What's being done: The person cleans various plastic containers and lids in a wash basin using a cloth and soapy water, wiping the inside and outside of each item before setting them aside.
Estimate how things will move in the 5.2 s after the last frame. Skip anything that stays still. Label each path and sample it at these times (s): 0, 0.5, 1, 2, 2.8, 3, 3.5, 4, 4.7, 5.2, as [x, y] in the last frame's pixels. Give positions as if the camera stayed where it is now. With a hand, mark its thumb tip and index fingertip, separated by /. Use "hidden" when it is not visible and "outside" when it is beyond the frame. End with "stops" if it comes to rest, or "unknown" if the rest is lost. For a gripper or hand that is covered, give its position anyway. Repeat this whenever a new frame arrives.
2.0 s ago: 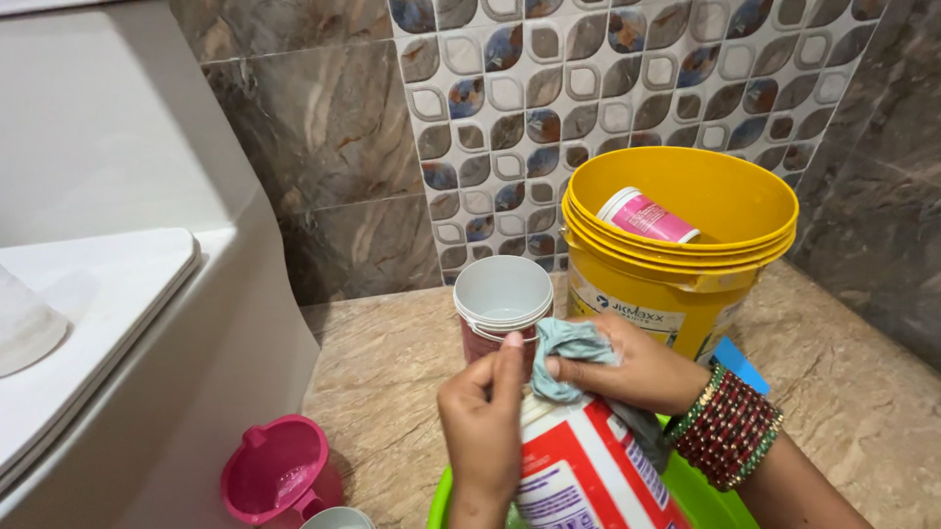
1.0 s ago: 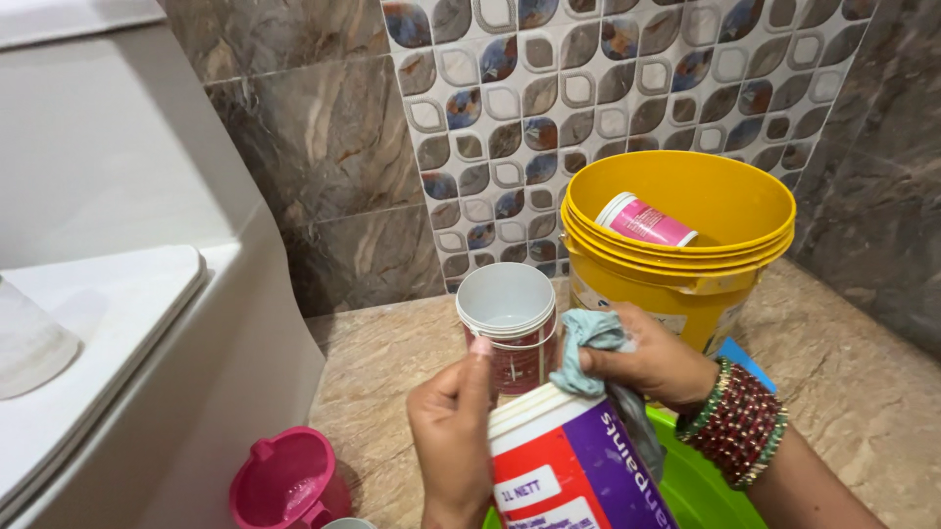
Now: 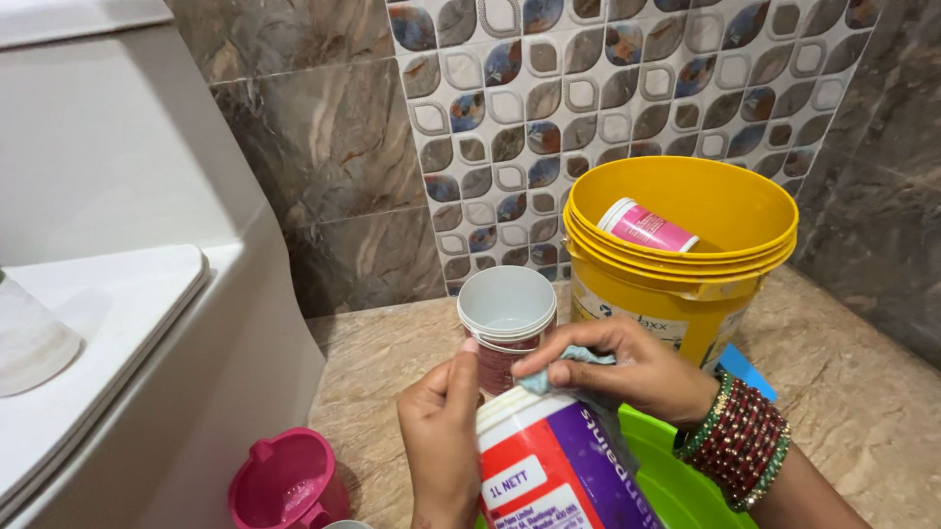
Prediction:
red and purple paint container: [556, 470] [557, 482] [554, 469] [556, 468] [561, 464] [578, 464] [564, 464] [572, 494] [586, 491] [576, 467]
light blue cloth: [566, 364] [548, 391] [591, 361] [596, 347] [587, 336] [584, 336] [589, 332] [570, 377] [571, 367] [592, 327]
left hand: [468, 351]/[493, 395] [467, 360]/[497, 398] [419, 358]/[435, 427] [428, 354]/[449, 425] [420, 350]/[438, 420] [469, 342]/[493, 403] [433, 348]/[458, 411] [504, 349]/[530, 390] [505, 348]/[531, 386] [424, 353]/[453, 422]
right hand: [552, 378]/[526, 374] [505, 412]/[502, 406] [595, 359]/[578, 376] [598, 350]/[596, 370] [587, 329]/[581, 366] [549, 344]/[554, 374] [574, 330]/[590, 369] [535, 392]/[559, 413] [533, 380]/[542, 396] [571, 325]/[567, 362]

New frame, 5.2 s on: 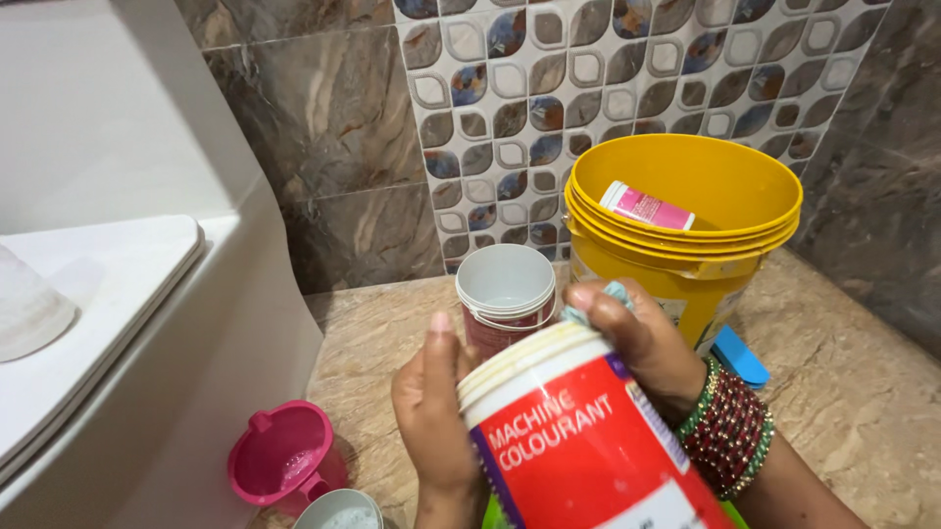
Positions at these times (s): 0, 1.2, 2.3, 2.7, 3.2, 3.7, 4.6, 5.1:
red and purple paint container: [585, 441] [600, 463] [592, 441] [598, 459] [598, 441] [561, 445] [568, 416] [523, 513]
light blue cloth: [603, 301] [603, 351] [618, 310] [599, 354] [616, 318] [604, 332] [595, 312] [563, 495]
left hand: [432, 325]/[461, 395] [514, 325]/[538, 379] [452, 326]/[479, 400] [520, 326]/[538, 374] [491, 319]/[522, 377] [441, 332]/[469, 408] [526, 345]/[529, 328] [550, 490]/[512, 437]
right hand: [583, 299]/[576, 337] [561, 357]/[590, 389] [610, 299]/[592, 318] [554, 353]/[549, 373] [581, 309]/[562, 333] [574, 311]/[567, 362] [573, 300]/[572, 315] [531, 411]/[534, 436]

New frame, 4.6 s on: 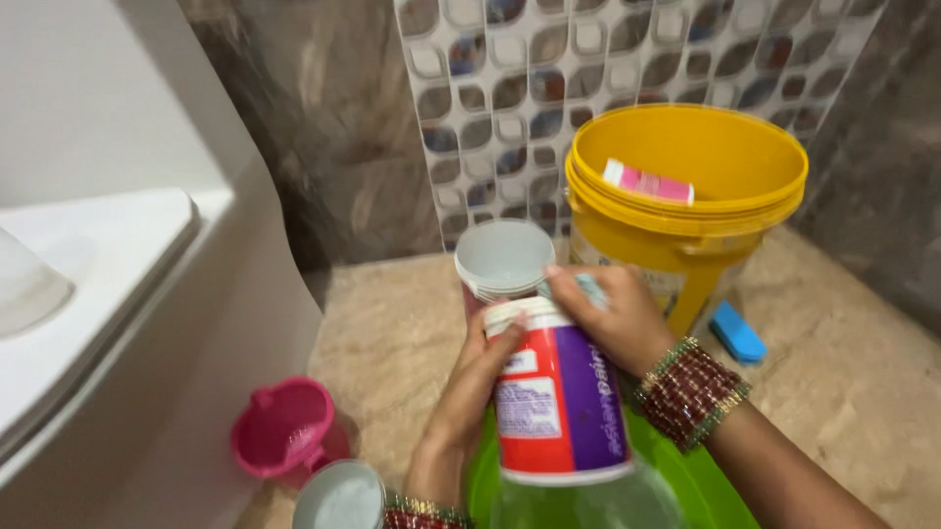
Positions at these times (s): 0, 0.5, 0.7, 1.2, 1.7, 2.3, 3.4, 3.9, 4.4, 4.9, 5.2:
red and purple paint container: [556, 394] [515, 491] [518, 476] [557, 455] [557, 470] [564, 476] [557, 479] [555, 483] [561, 489] [559, 485] [565, 502]
light blue cloth: [582, 289] [555, 472] [563, 466] [587, 366] [563, 463] [557, 502] hidden hidden hidden hidden [560, 483]
left hand: [512, 323]/[517, 308] [541, 468]/[504, 418] [532, 483]/[511, 425] [550, 502]/[529, 463] [524, 443]/[516, 411] [526, 454]/[536, 426] [531, 445]/[543, 435] [533, 448]/[543, 437] [538, 453]/[546, 443] [537, 450]/[552, 437] [545, 448]/[557, 433]
right hand: [560, 278]/[560, 293] [523, 391]/[526, 416] [543, 378]/[542, 406] [550, 282]/[574, 324] [557, 448]/[553, 436] [566, 507]/[546, 496] [530, 485]/[538, 489] [552, 517]/[540, 507] [535, 506]/[531, 495] [544, 515]/[555, 508] [562, 483]/[552, 458]

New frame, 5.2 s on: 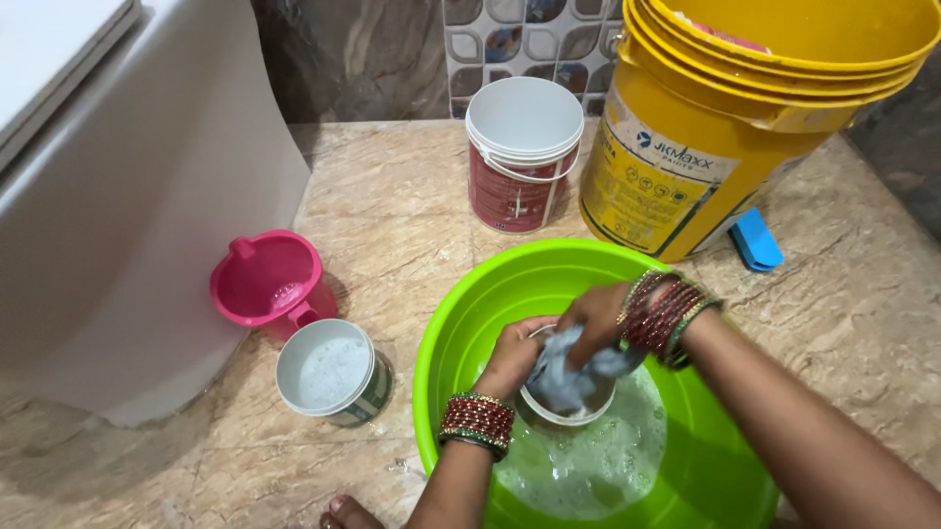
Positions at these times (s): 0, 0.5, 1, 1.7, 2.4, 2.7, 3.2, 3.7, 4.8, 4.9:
red and purple paint container: [568, 389] [575, 389] [560, 378] [568, 379] [573, 390] [574, 385] [578, 383] [580, 377] [389, 284] [390, 289]
light blue cloth: [570, 370] [545, 326] [587, 347] [532, 323] [531, 333] [538, 320] [538, 328] [545, 317] [532, 356] [529, 352]
left hand: [552, 337]/[567, 324] [544, 345]/[549, 333] [523, 355]/[533, 330] [524, 344]/[526, 325] [532, 334]/[524, 322] [525, 347]/[526, 335] [537, 342]/[536, 331] [535, 351]/[540, 329] [362, 292]/[341, 260] [370, 303]/[350, 274]
right hand: [575, 370]/[562, 346] [553, 350]/[552, 303] [569, 348]/[586, 323] [544, 337]/[550, 305] [557, 345]/[542, 309] [551, 334]/[557, 304] [573, 335]/[550, 307] [556, 331]/[563, 302] [545, 381]/[535, 349] [545, 384]/[533, 347]

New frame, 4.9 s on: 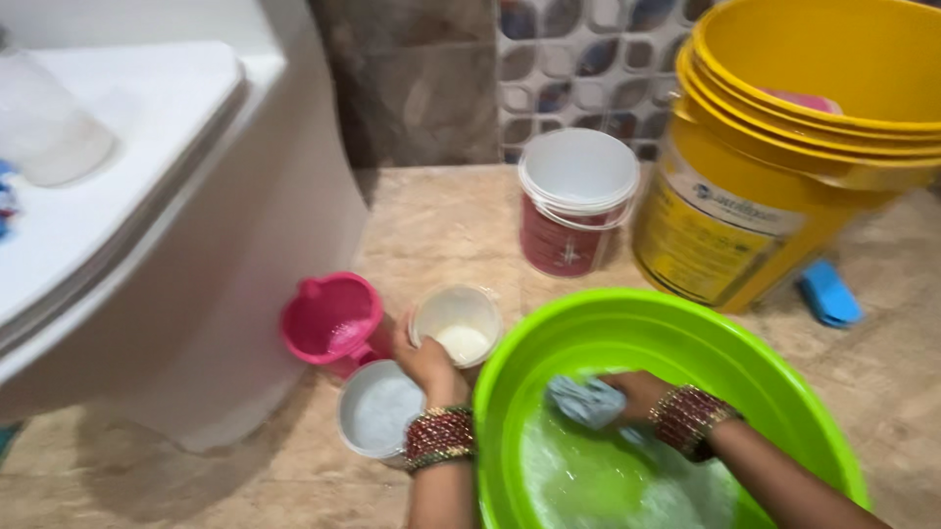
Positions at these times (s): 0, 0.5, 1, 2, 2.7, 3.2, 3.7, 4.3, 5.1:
red and purple paint container: [456, 329] [467, 359] [467, 359] [467, 359] hidden hidden hidden hidden hidden
light blue cloth: [585, 400] [597, 416] [595, 413] [590, 413] [589, 407] [590, 431] [592, 441] [596, 442] [632, 442]
pink plastic mug: [335, 323] [335, 323] [342, 300] [440, 295] [466, 337] [423, 323] [439, 327] stops
left hand: [432, 340]/[415, 310] [344, 324]/[296, 338] [330, 321]/[333, 331] [389, 306]/[382, 295] [468, 310]/[423, 255] [376, 303]/[384, 273] [394, 301]/[377, 263] [528, 285]/[489, 222] [616, 339]/[588, 298]
right hand: [602, 434]/[589, 394] [612, 447]/[600, 407] [608, 440]/[599, 406] [604, 440]/[591, 401] [612, 419]/[601, 419] [613, 448]/[593, 418] [618, 479]/[586, 419] [624, 481]/[589, 420] [591, 230]/[597, 161]

